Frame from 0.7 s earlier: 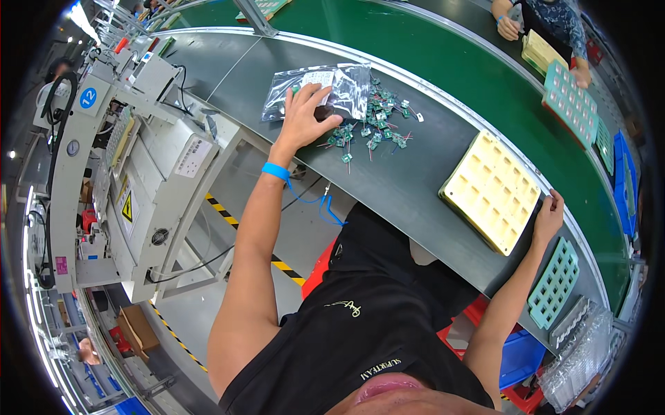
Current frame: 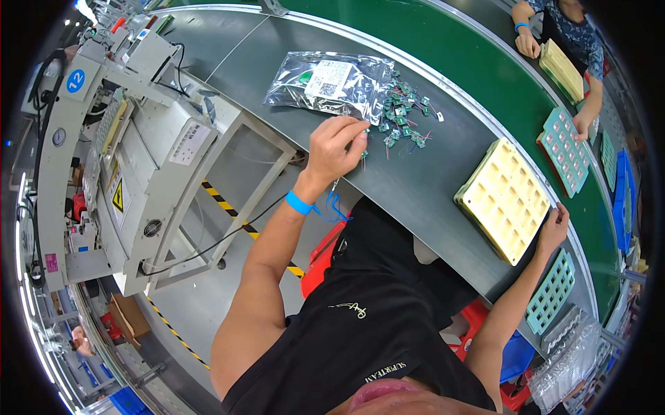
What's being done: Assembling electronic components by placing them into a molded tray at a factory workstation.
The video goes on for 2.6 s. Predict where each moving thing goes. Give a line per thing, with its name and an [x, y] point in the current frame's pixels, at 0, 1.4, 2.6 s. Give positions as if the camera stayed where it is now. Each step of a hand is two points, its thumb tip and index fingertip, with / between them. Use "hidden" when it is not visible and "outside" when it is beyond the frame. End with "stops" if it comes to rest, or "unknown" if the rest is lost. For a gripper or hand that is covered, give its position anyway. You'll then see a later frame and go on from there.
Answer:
cream molded tray: [506, 199] [506, 199] [489, 200]
left hand: [362, 133]/[367, 125] [510, 371]/[539, 374] [494, 135]/[502, 136]
right hand: [556, 209]/[558, 203] [553, 206]/[556, 201] [537, 195]/[534, 186]

